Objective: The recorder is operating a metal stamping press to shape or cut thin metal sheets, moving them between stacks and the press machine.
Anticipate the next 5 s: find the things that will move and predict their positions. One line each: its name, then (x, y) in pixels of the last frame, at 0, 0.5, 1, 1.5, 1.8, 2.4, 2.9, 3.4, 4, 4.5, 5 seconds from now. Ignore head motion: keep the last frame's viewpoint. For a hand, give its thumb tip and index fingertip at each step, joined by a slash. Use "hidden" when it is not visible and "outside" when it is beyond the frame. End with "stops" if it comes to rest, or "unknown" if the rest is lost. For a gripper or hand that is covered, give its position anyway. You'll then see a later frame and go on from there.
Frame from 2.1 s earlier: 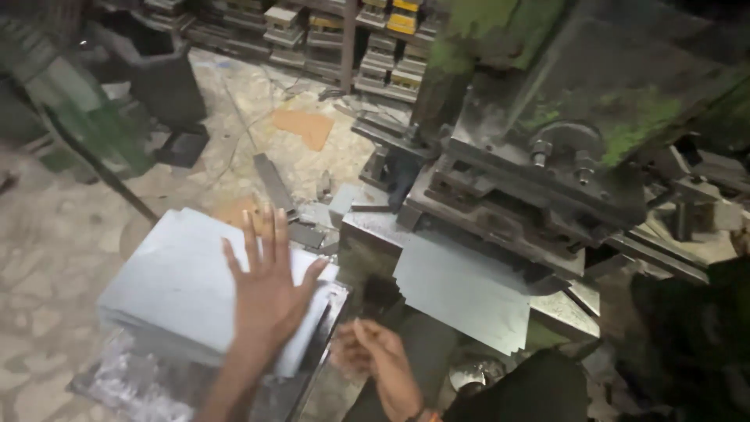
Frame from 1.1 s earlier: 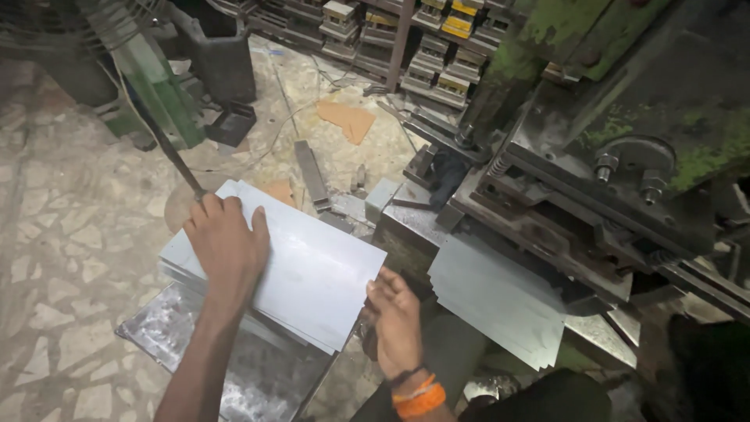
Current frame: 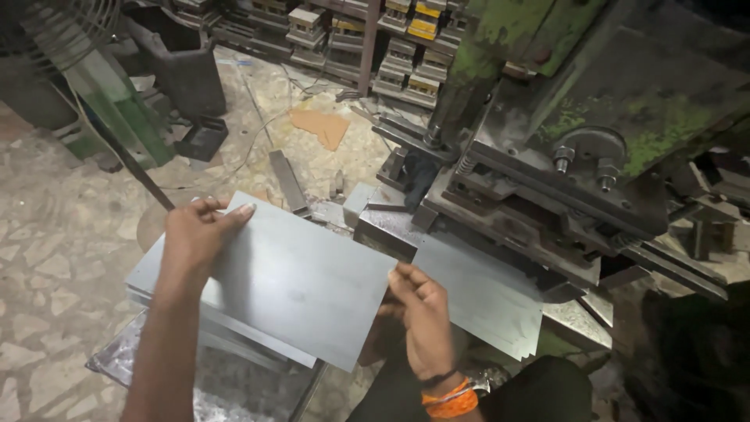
thin grey metal sheet: (295, 279) (295, 277) (303, 276) (317, 277) (356, 261) (471, 362) (457, 357) (452, 346) (446, 325) (431, 311) (436, 327)
thin grey metal sheet: hidden hidden hidden hidden hidden hidden hidden hidden hidden (499, 298) (509, 327)
left hand: (245, 212)/(232, 210) (245, 213)/(229, 206) (241, 211)/(240, 206) (275, 212)/(238, 182) (279, 221)/(276, 213) (497, 342)/(502, 331) (486, 330)/(456, 270) (468, 310)/(475, 295) (463, 282)/(447, 273) (433, 260)/(416, 252) (443, 254)/(435, 251)
right hand: (394, 278)/(386, 268) (391, 262)/(390, 267) (397, 262)/(411, 267) (406, 258)/(412, 257) (449, 281)/(458, 277) (507, 391)/(518, 356) (559, 384)/(554, 369) (560, 359)/(558, 351) (556, 314)/(555, 318) (588, 323)/(579, 320) (598, 310)/(589, 299)

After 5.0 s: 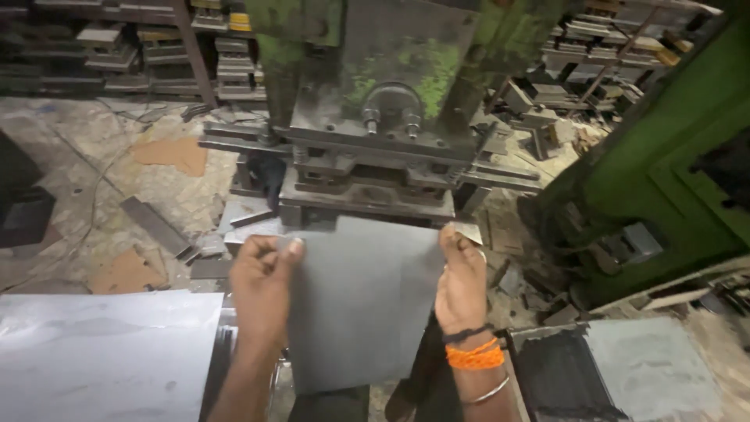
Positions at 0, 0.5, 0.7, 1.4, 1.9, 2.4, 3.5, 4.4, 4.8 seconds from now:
thin grey metal sheet: (346, 311) (158, 345) (115, 361) (70, 362) stops
thin grey metal sheet: (404, 281) (194, 301) (181, 336) (260, 326) (339, 255) (364, 208) (368, 185) (366, 187) (362, 190)
left hand: (296, 248)/(288, 248) outside outside (235, 289)/(165, 270) (291, 293)/(287, 273) (303, 236)/(313, 234) (357, 297)/(360, 291) (359, 300)/(360, 294) (347, 290)/(348, 285)
right hand: (450, 239)/(442, 233) (257, 280)/(253, 263) (285, 256)/(279, 244) (325, 337)/(333, 314) (406, 310)/(391, 281) (372, 225)/(379, 237) (370, 184)/(362, 196) (370, 188)/(363, 196) (365, 193)/(358, 194)

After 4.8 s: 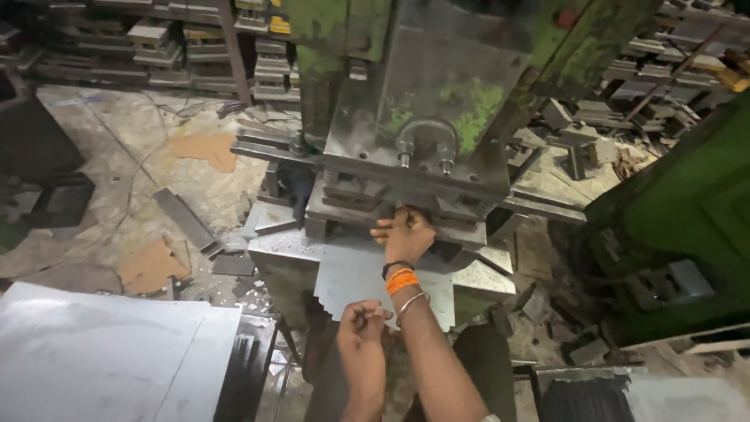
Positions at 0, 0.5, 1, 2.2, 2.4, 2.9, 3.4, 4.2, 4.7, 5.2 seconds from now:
thin grey metal sheet: (94, 355) (78, 378) (81, 332) (396, 218) (403, 214) (401, 212) (396, 214) (400, 220) (364, 311) (364, 311)
thin grey metal sheet: (401, 207) (406, 217) (388, 291) (384, 300) (384, 300) (384, 300) (384, 300) (384, 300) hidden hidden
thin grey metal sheet: hidden hidden hidden (131, 348) (131, 348) (131, 348) (131, 348) (131, 348) (131, 348) (167, 371)
left hand: (378, 313)/(380, 308) (186, 298)/(152, 269) outside (356, 285)/(363, 279) (354, 283)/(359, 279) (358, 284)/(362, 282) (360, 283)/(363, 281) (344, 283)/(347, 275) (110, 316)/(38, 295) (134, 302)/(82, 279)
right hand: (403, 211)/(395, 211) (408, 211)/(408, 213) (398, 322)/(392, 343) (403, 218)/(398, 208) (408, 202)/(401, 216) (403, 210)/(394, 225) (400, 213)/(393, 226) (408, 236)/(403, 243) (337, 338)/(333, 349) (273, 377)/(273, 353)

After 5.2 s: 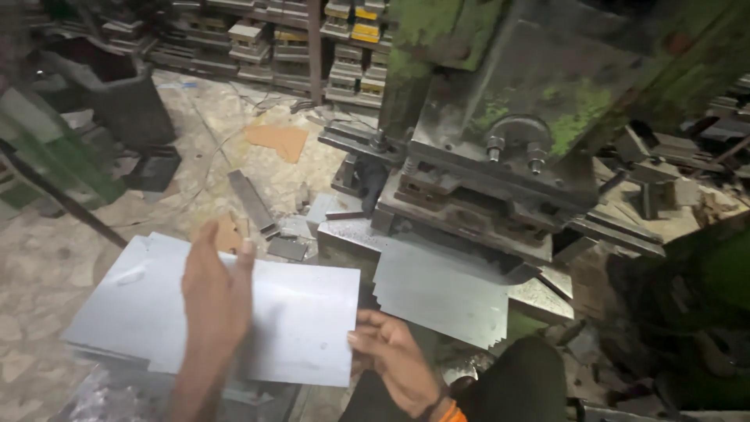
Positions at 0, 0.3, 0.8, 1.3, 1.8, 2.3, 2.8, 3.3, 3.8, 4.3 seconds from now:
thin grey metal sheet: (258, 319) (208, 301) (255, 351) (275, 324) (242, 284) (204, 304) (187, 307) (422, 287) (487, 239) (478, 213)
left hand: (249, 252)/(211, 226) (134, 241)/(68, 217) (323, 299)/(287, 247) (190, 293)/(186, 280) (137, 268)/(119, 253) (123, 266)/(105, 254) (109, 256)/(89, 248) (350, 251)/(346, 246) (399, 248)/(403, 244) (440, 318)/(435, 291)
right hand: (349, 341)/(346, 322) (294, 333)/(299, 323) (339, 350)/(329, 343) (363, 330)/(347, 319) (344, 270)/(348, 282) (306, 280)/(314, 292) (296, 282)/(298, 296) (425, 350)/(437, 328) (462, 271)/(466, 276) (465, 210)/(458, 218)

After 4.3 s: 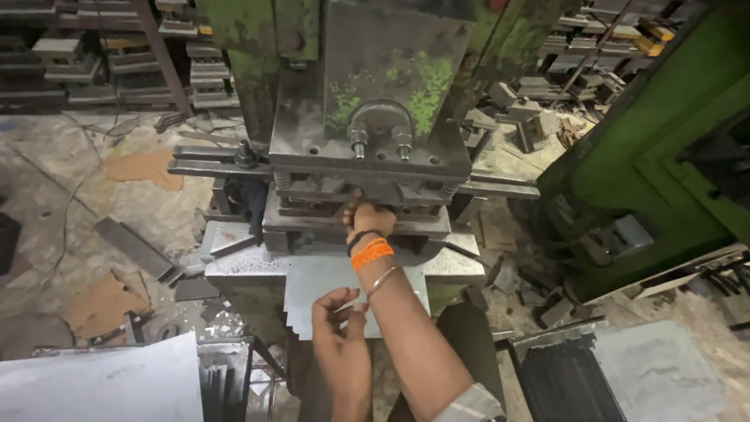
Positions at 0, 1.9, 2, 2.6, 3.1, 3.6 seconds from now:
thin grey metal sheet: (361, 203) (351, 222) (366, 255) (363, 315) stops
thin grey metal sheet: (105, 384) hidden (228, 334) (365, 242) (368, 207) (373, 201)
right hand: (362, 195)/(356, 205) (368, 240)/(366, 246) (365, 284)/(363, 292) (360, 274)/(353, 271) (365, 199)/(360, 211) (373, 195)/(366, 209)

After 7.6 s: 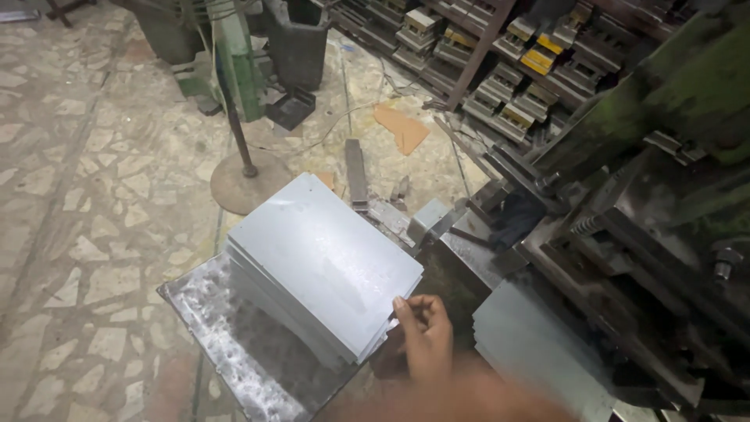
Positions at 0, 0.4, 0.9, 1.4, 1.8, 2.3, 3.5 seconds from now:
thin grey metal sheet: (325, 260) (330, 264) (334, 266) (484, 341) (555, 336) (573, 290) (575, 291)
left hand: (465, 388)/(502, 361) (314, 212)/(278, 187) (352, 235)/(323, 204) (439, 302)/(427, 270) (516, 319)/(511, 295) (518, 308)/(521, 304) (517, 329)/(522, 320)
right hand: (401, 307)/(408, 308) (401, 301)/(406, 304) (426, 322)/(417, 314) (562, 414)/(552, 399) (580, 401)/(576, 397) (587, 299)/(575, 301) (608, 301)/(589, 301)

